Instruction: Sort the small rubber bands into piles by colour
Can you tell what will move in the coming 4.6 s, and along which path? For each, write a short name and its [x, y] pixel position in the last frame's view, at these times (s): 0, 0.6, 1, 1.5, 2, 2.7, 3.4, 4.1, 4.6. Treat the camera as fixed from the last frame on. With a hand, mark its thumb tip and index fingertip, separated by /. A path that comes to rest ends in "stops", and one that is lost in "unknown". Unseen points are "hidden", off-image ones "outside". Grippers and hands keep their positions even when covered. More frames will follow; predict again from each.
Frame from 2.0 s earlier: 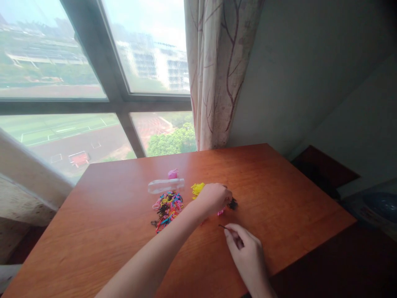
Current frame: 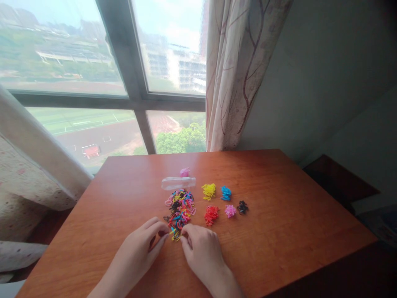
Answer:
yellow rubber band: [177, 238] [176, 241] [181, 236] [183, 233] [184, 234] [204, 218] hidden hidden hidden
left hand: [165, 234]/[168, 240] [169, 236]/[164, 245] [166, 236]/[164, 243] [166, 229]/[167, 235] [175, 219]/[176, 224] [203, 189]/[203, 192] [167, 237]/[173, 237] [172, 242]/[174, 244] [172, 240]/[174, 242]
right hand: [187, 239]/[183, 239] [184, 242]/[182, 246] [190, 240]/[187, 243] [193, 237]/[190, 241] [193, 237]/[191, 240] [211, 222]/[208, 226] [214, 195]/[213, 200] [198, 236]/[195, 242] [197, 244]/[193, 249]

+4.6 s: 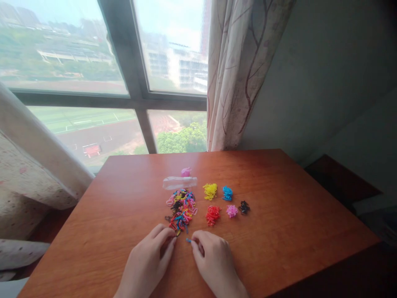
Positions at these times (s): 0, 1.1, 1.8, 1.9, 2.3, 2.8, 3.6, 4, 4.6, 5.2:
blue rubber band: [189, 241] [205, 244] hidden hidden hidden hidden hidden hidden hidden hidden
left hand: [173, 240]/[176, 242] [234, 200]/[234, 200] [170, 231]/[173, 232] [170, 233]/[173, 234] [168, 231]/[172, 232] [168, 230]/[172, 229] [169, 229]/[171, 232] [193, 211]/[197, 213] [198, 210]/[201, 211] [175, 240]/[177, 242]
right hand: [198, 243]/[194, 249] [212, 249]/[208, 257] [216, 192]/[214, 197] [216, 192]/[215, 195] [232, 189]/[230, 192] [216, 204]/[212, 206] [189, 230]/[185, 234] [195, 240]/[190, 245] [214, 233]/[210, 236] [220, 220]/[216, 224]

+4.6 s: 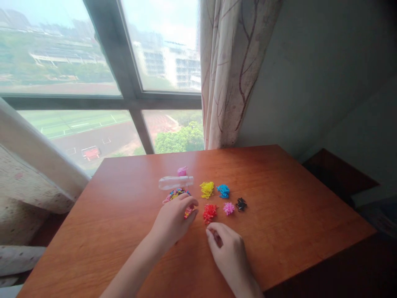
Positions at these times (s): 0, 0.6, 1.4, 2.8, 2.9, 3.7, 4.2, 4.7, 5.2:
left hand: [194, 209]/[197, 210] [172, 240]/[174, 242] [161, 242]/[164, 249] [208, 218]/[210, 221] [217, 214]/[219, 218] [219, 214]/[219, 216] [170, 234]/[174, 236] [173, 235]/[178, 235] [173, 235]/[178, 235]
right hand: [211, 231]/[207, 235] [216, 219]/[213, 222] [182, 215]/[180, 215] [249, 205]/[248, 204] [251, 206]/[249, 205] [235, 217]/[230, 214] [189, 231]/[184, 229] [187, 225]/[183, 229] [185, 226]/[182, 227]

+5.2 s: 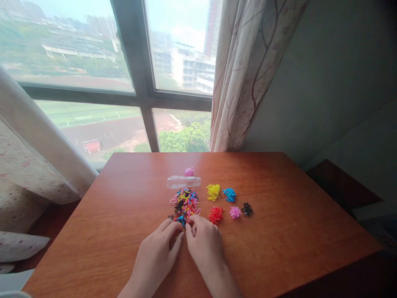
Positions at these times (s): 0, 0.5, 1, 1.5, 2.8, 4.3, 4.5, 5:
red rubber band: hidden [188, 229] [190, 247] [195, 246] hidden hidden hidden hidden
blue rubber band: hidden hidden hidden hidden hidden hidden [180, 222] [217, 214]
left hand: [179, 234]/[183, 234] [180, 232]/[184, 225] [184, 232]/[188, 234] [206, 215]/[210, 218] [173, 231]/[177, 234] [173, 235]/[178, 237] [170, 231]/[175, 231] [175, 224]/[178, 228]
right hand: [191, 226]/[188, 227] [195, 232]/[190, 236] [205, 240]/[199, 243] [200, 249]/[193, 253] [197, 236]/[193, 238] [184, 224]/[180, 222] [186, 222]/[182, 224] [218, 214]/[213, 215]

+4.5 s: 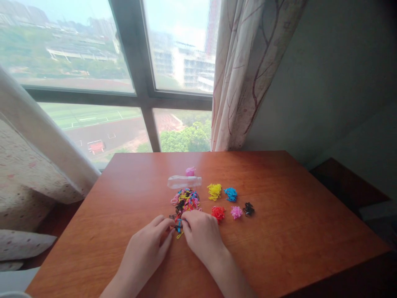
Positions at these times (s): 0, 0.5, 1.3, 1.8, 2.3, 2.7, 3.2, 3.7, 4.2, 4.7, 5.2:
blue rubber band: [181, 222] [218, 213] [232, 195] hidden hidden hidden hidden hidden hidden hidden hidden
blue rubber band: hidden hidden [183, 220] [200, 227] [235, 195] hidden hidden hidden hidden hidden hidden
black rubber band: hidden hidden hidden hidden hidden hidden hidden [188, 227] [193, 231] [217, 239] [238, 232]
left hand: [171, 231]/[176, 231] [176, 224]/[179, 228] [184, 220]/[181, 224] [199, 226]/[196, 231] [183, 226]/[182, 230] [167, 225]/[168, 224] [170, 230]/[172, 232] [170, 232]/[173, 236] [186, 223]/[190, 226] [229, 207]/[231, 210] [240, 211]/[241, 212]
right hand: [187, 221]/[182, 224] [219, 213]/[214, 214] [235, 198]/[232, 196] [201, 229]/[197, 233] [240, 197]/[238, 201] [230, 201]/[228, 205] [192, 226]/[189, 226] [193, 227]/[189, 228] [200, 233]/[196, 235] [224, 242]/[218, 244] [244, 235]/[239, 237]

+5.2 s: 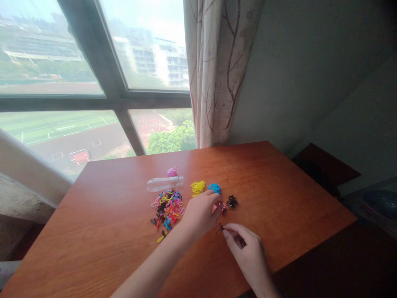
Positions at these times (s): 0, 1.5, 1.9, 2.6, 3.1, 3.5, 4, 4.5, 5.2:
black rubber band: hidden hidden hidden hidden hidden [159, 235] [155, 232] [156, 230] [182, 225]
left hand: [221, 206]/[223, 208] [230, 200]/[232, 202] [220, 204]/[220, 202] [157, 237]/[158, 238] [155, 235]/[164, 238] [148, 240]/[153, 244] [148, 236]/[150, 241] [149, 235]/[151, 239] [171, 227]/[176, 232]
right hand: [226, 230]/[222, 232] [233, 217]/[231, 222] [240, 208]/[238, 209] [189, 228]/[185, 230] [175, 230]/[170, 232] [174, 230]/[169, 234] [175, 237]/[172, 240] [175, 235]/[171, 239] [203, 189]/[201, 194]

